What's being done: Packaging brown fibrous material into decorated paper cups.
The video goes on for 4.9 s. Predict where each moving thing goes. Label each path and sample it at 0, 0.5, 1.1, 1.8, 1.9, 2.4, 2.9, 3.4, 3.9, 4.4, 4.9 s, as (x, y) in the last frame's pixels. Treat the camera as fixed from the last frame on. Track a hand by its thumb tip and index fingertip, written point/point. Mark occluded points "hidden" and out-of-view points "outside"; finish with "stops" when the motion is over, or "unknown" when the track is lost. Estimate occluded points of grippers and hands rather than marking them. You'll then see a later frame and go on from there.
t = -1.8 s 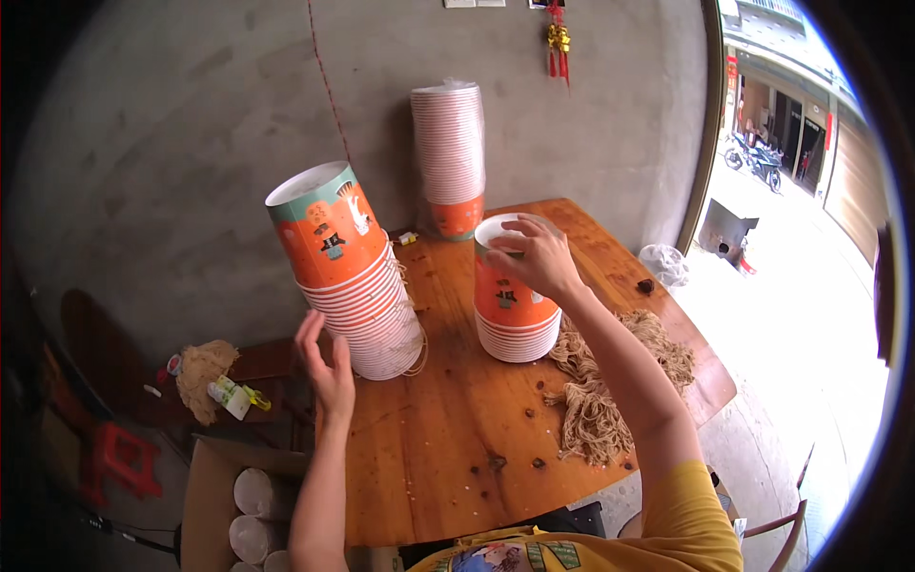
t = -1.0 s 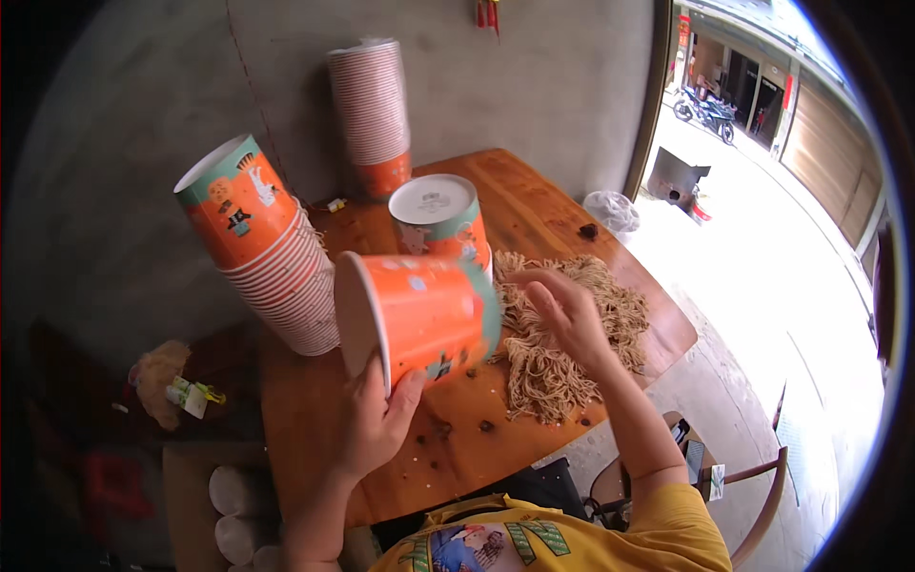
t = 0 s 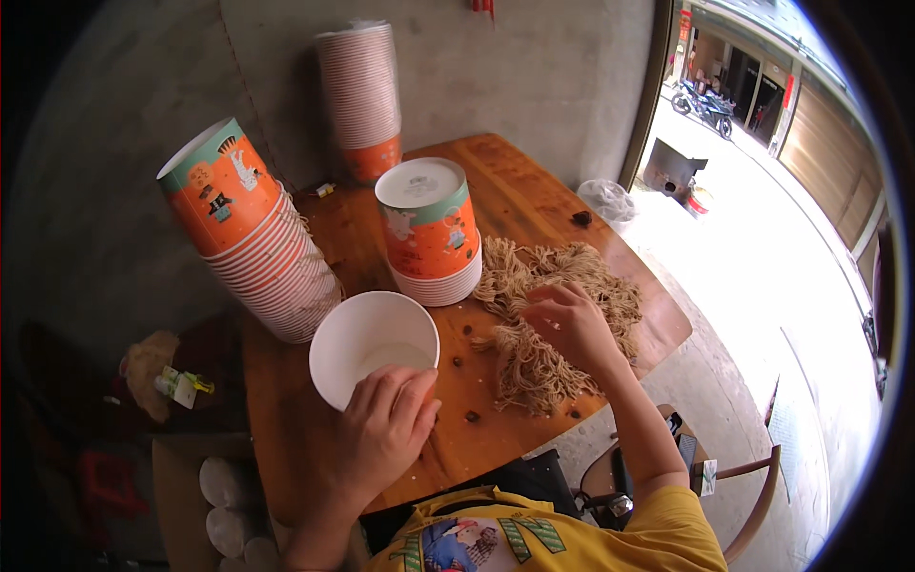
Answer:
orange decorated paper cup: (375, 350) (372, 360) (372, 360) (372, 360) (372, 360) (373, 358) (372, 365) (375, 357) (351, 376) (358, 376) (362, 373)
piece of brown twine: hidden (480, 397) (488, 411) (427, 450) (427, 450) (449, 406) (423, 405) (422, 393) (402, 436) (408, 424) (408, 422)
left hand: (429, 406)/(429, 372) (476, 431)/(486, 427) (474, 464)/(495, 468) (428, 457)/(415, 454) (428, 456)/(414, 454) (379, 418)/(382, 402) (353, 392)/(360, 374) (336, 394)/(356, 358) (356, 395)/(359, 362) (333, 418)/(351, 394) (350, 410)/(360, 387)
right hand: (534, 319)/(530, 315) (487, 384)/(468, 375) (504, 360)/(490, 352) (433, 446)/(425, 442) (435, 447)/(430, 449) (455, 407)/(455, 410) (432, 409)/(438, 403) (430, 400)/(435, 392) (413, 441)/(412, 431) (416, 427)/(417, 417) (415, 429)/(419, 420)

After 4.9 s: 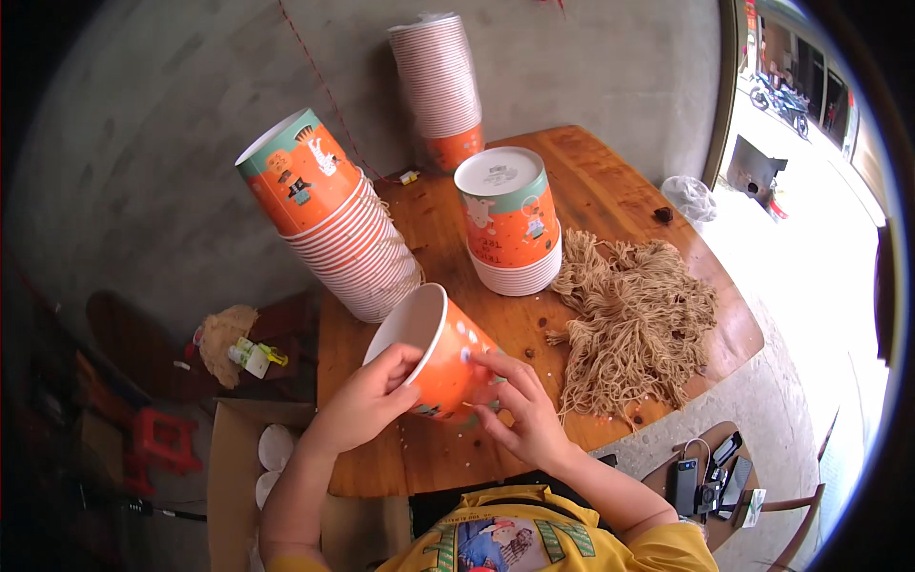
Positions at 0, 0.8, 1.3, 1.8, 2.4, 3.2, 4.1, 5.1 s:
orange decorated paper cup: (435, 353) (446, 323) (454, 325) (467, 324) stops
piece of brown twine: (473, 406) (502, 362) (490, 365) (497, 360) (508, 364) (504, 340) (527, 343) (539, 335)
left hand: (417, 387)/(431, 366) (416, 380)/(428, 367) (466, 371)/(480, 342) (478, 374)/(495, 343) (497, 358)/(501, 355) (496, 336)/(496, 331) (521, 340)/(518, 338) (525, 338)/(532, 347)
right hand: (479, 415)/(484, 405) (508, 367)/(515, 365) (497, 372)/(505, 367) (500, 364)/(509, 357) (509, 366)/(517, 362) (503, 352)/(507, 346) (538, 315)/(528, 317) (539, 352)/(546, 349)

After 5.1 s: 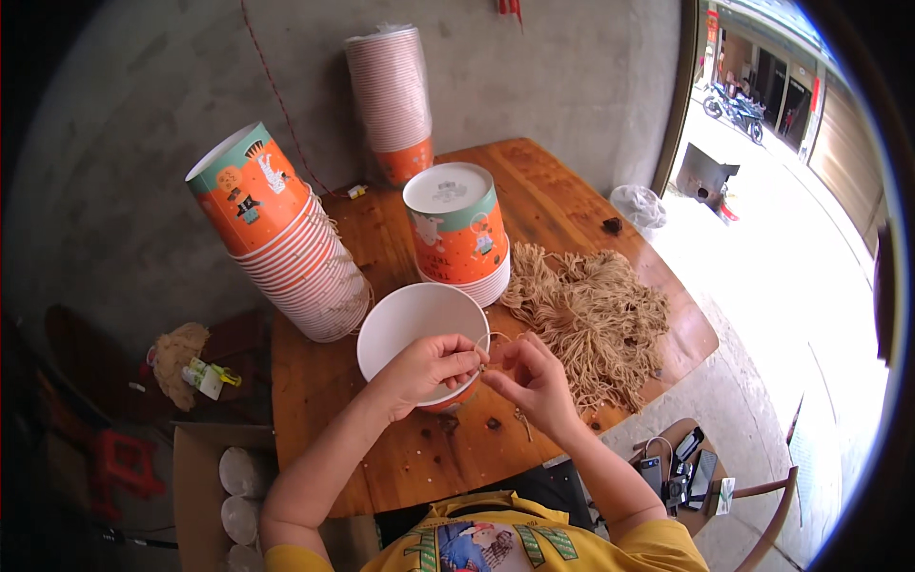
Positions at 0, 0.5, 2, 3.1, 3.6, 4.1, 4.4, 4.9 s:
piece of brown twine: (490, 350) (480, 352) (473, 360) (463, 368) (471, 365) (469, 362) (463, 360) (471, 361)
left hand: (477, 355)/(485, 363) (476, 357)/(481, 355) (457, 361)/(468, 337) (453, 365)/(449, 359) (458, 367)/(454, 334) stops
right hand: (491, 367)/(498, 364) (472, 377)/(479, 378) (478, 365)/(486, 361) (469, 375)/(476, 369) (471, 368)/(478, 365) (481, 369)/(482, 359) (481, 372)/(476, 360) (477, 358)/(474, 365)

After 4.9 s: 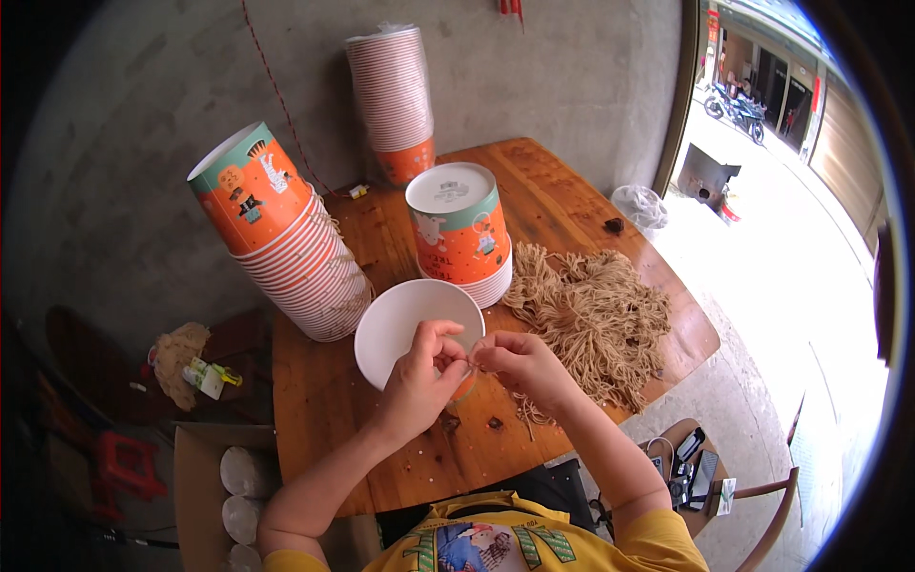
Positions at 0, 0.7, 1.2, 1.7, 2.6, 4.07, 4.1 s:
piece of brown twine: (473, 360) (479, 362) (475, 363) (483, 366) (470, 375) (409, 369) (411, 369)
left hand: (463, 363)/(456, 330) (465, 366)/(460, 333) (464, 370)/(464, 334) (460, 368)/(459, 338) (447, 362)/(445, 348) (403, 415)/(398, 407) (405, 415)/(401, 406)
right hand: (480, 357)/(477, 364) (492, 350)/(485, 360) (482, 362)/(485, 360) (493, 360)/(495, 363) (485, 384)/(490, 377) (422, 346)/(438, 344) (423, 346)/(439, 343)

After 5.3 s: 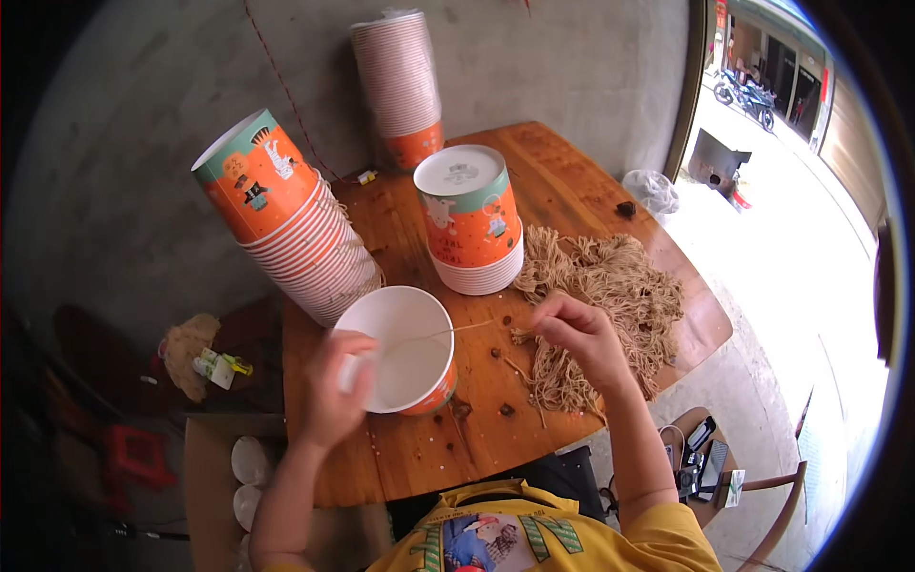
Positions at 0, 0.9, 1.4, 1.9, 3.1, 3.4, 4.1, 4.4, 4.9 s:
orange decorated paper cup: (399, 352) (380, 355) (386, 352) (386, 348) (386, 351) (386, 352) (394, 351) (407, 348) (407, 348)
piece of brown twine: (479, 325) (425, 313) (421, 315) (417, 323) (412, 322) (415, 323) (456, 333) (446, 325) (452, 333)
left hand: (376, 370)/(377, 349) (389, 383)/(392, 363) (402, 395)/(412, 373) (406, 391)/(412, 369) (409, 391)/(412, 355) (413, 392)/(421, 357) (430, 359)/(428, 358) (434, 352)/(433, 345) (456, 362)/(454, 337)
right hand: (543, 319)/(531, 321) (454, 383)/(446, 374) (443, 402)/(438, 396) (441, 384)/(431, 371) (437, 381)/(442, 378) (435, 380)/(442, 379) (462, 383)/(467, 377) (460, 366)/(463, 347) (453, 349)/(447, 353)

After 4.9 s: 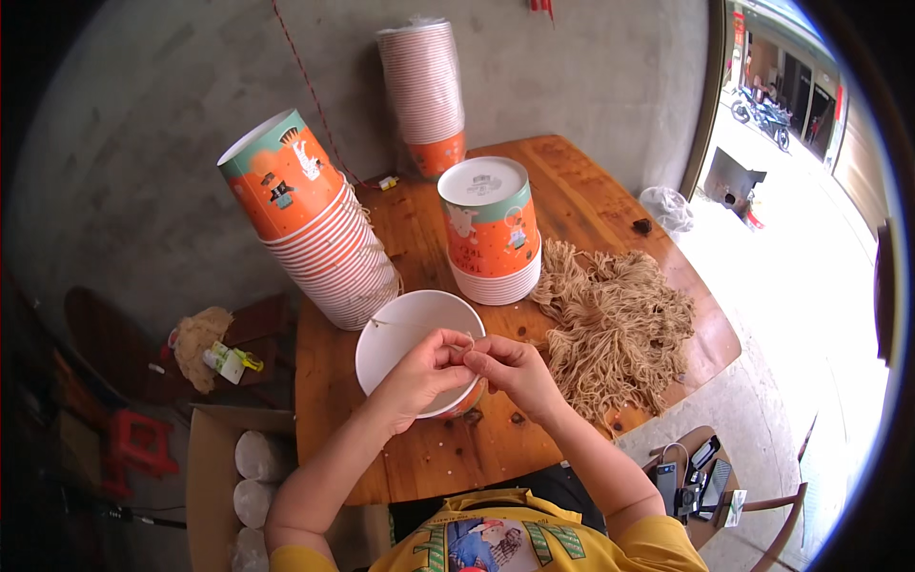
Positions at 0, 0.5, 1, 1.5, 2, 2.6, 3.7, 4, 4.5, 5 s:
piece of brown twine: (469, 340) (462, 336) (473, 330) (494, 350) (485, 357) (481, 361) (488, 356) (488, 359) (487, 358) (486, 351)
left hand: (472, 369)/(470, 344) (484, 360)/(488, 356) (486, 363)/(487, 366) (486, 359)/(488, 363) (478, 373)/(481, 354) (479, 373)/(481, 359) (483, 374)/(481, 344) (482, 368)/(478, 341) (481, 370)/(478, 346) (481, 375)/(481, 369)
right hand: (470, 356)/(463, 359) (490, 356)/(480, 349) (505, 361)/(507, 350) (485, 390)/(492, 378) (496, 374)/(496, 361) (490, 371)/(499, 365) stops

